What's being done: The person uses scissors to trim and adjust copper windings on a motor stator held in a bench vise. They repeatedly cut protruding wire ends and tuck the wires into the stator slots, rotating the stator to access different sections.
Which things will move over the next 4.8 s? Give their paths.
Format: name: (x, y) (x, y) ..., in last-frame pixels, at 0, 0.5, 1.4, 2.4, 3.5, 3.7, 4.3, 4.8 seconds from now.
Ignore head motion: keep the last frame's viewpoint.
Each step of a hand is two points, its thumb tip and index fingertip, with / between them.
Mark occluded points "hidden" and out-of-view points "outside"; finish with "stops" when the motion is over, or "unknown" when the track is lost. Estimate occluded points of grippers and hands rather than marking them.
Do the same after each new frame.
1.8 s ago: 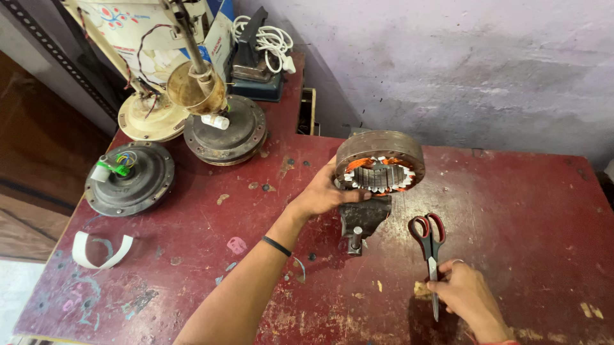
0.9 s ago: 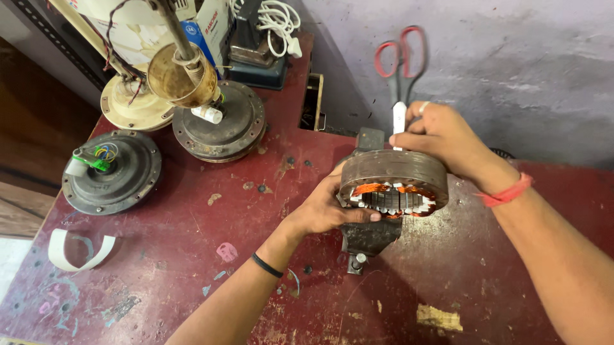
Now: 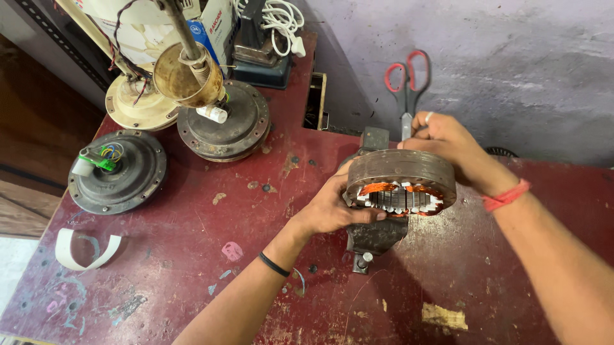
red and black scissors: (408, 109) (447, 133) (456, 286) stops
thin copper wire: hidden hidden (383, 274) hidden (373, 277) (380, 288) (393, 294) (389, 295)
left hand: (382, 221)/(387, 177) (379, 222)/(380, 165) (383, 226)/(388, 192) (376, 221)/(382, 172) (370, 223)/(358, 181) (354, 261)/(347, 248) (390, 296)/(396, 287) (384, 294)/(367, 284)
right hand: (402, 145)/(408, 145) (432, 156)/(432, 158) (388, 284)/(392, 267) (398, 222)/(420, 177) (392, 291)/(384, 283) (400, 300)/(392, 290) (402, 308)/(401, 292) (401, 294)/(390, 290)

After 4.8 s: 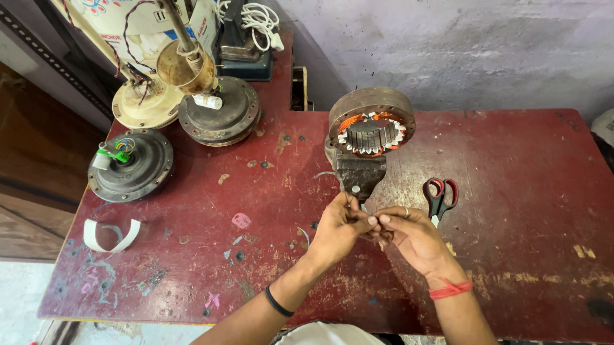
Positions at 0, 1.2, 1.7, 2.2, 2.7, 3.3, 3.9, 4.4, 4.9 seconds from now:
thin copper wire: (377, 218) (372, 216) (374, 214) (381, 207) (391, 212) hidden hidden hidden hidden
left hand: (371, 217)/(357, 211) (371, 219)/(352, 211) (371, 216)/(355, 212) (365, 155)/(333, 107) (371, 161)/(364, 129) (367, 156)/(361, 124) (357, 157)/(356, 118) (358, 159)/(358, 124) (359, 160)/(358, 129)
right hand: (387, 218)/(378, 216) (382, 216)/(376, 218) (385, 211)/(379, 211) (392, 214)/(385, 218) (398, 222)/(391, 222) (385, 152)/(422, 103) (374, 156)/(394, 118) (377, 154)/(398, 118) (377, 157)/(403, 121)

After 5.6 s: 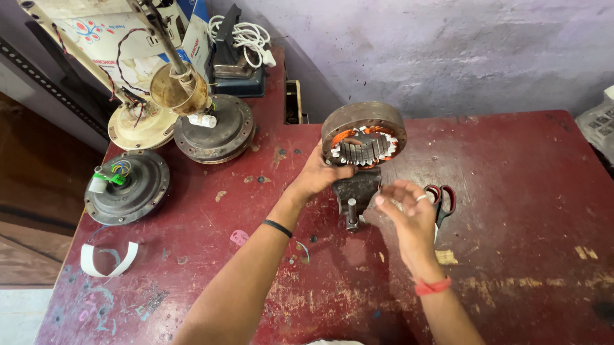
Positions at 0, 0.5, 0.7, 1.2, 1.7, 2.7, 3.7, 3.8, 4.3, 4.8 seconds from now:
thin copper wire: (380, 190) (381, 238) (378, 269) (385, 293) (393, 284) (391, 244) (376, 167) (374, 161) (357, 161) (369, 165)
left hand: (355, 171)/(355, 141) (355, 172)/(356, 146) (355, 172)/(356, 146) (355, 171)/(355, 145) (355, 172)/(356, 145) (377, 212)/(377, 202) (323, 95)/(355, 122) (335, 94)/(361, 128) (331, 100)/(354, 119) (311, 138)/(339, 131)
right hand: (380, 201)/(390, 182) (388, 258)/(380, 255) (385, 294)/(378, 297) (398, 317)/(394, 311) (404, 302)/(399, 309) (416, 287)/(412, 289) (389, 148)/(393, 160) (388, 147)/(391, 158) (360, 166)/(363, 163) (366, 170)/(364, 169)

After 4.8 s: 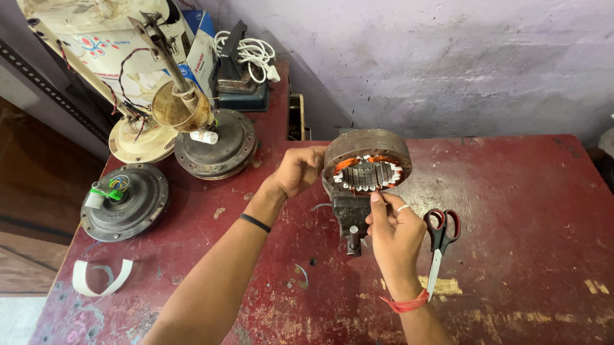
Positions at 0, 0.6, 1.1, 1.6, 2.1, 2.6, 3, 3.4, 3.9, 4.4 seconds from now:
thin copper wire: (375, 193) (364, 198) (378, 195) (379, 190) (378, 199) (373, 195) (370, 191) (369, 191) (379, 196) (380, 211)
left hand: (315, 161)/(344, 155) (361, 197)/(361, 170) (359, 201)/(355, 163) (359, 196)/(352, 151) (358, 202)/(356, 159) (359, 205)/(356, 158) (360, 202)/(355, 161) (361, 199)/(355, 157) (358, 199)/(353, 148) (359, 202)/(358, 162)
right hand: (372, 199)/(370, 196) (362, 203)/(369, 197) (376, 198)/(381, 194) (377, 195)/(383, 192) (372, 208)/(383, 197) (371, 199)/(373, 201) (371, 195)/(372, 202) (372, 195)/(376, 202) (377, 201)/(377, 213) (382, 219)/(389, 222)

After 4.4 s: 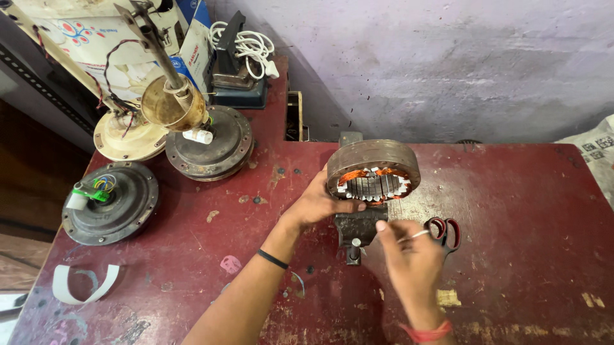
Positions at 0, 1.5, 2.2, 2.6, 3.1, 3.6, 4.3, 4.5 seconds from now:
right hand: (384, 227)/(391, 230) (382, 234)/(384, 234) (376, 206)/(397, 164) (373, 198)/(389, 163) (380, 200)/(395, 165) (377, 200)/(390, 160) (378, 206)/(395, 164) (417, 233)/(439, 212)

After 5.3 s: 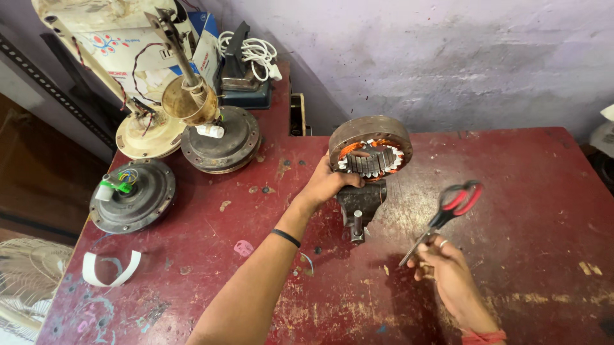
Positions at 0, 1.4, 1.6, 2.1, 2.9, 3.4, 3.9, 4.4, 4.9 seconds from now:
red and black scissors: (435, 224) (439, 158) (413, 155) (412, 162) (399, 154) (420, 182) (452, 198) (416, 222) (416, 222)
left hand: (359, 182)/(365, 156) (361, 181)/(364, 155) (361, 181)/(363, 154) (361, 184)/(357, 144) (362, 186)/(359, 145) (363, 185)/(360, 148) (361, 186)/(363, 157) stops
right hand: (424, 251)/(418, 251) (403, 161)/(404, 157) (384, 163)/(386, 157) (384, 169)/(388, 165) (377, 169)/(371, 168) (394, 184)/(396, 179) (422, 193)/(421, 184) (425, 237)/(442, 247) (376, 177)/(379, 141)

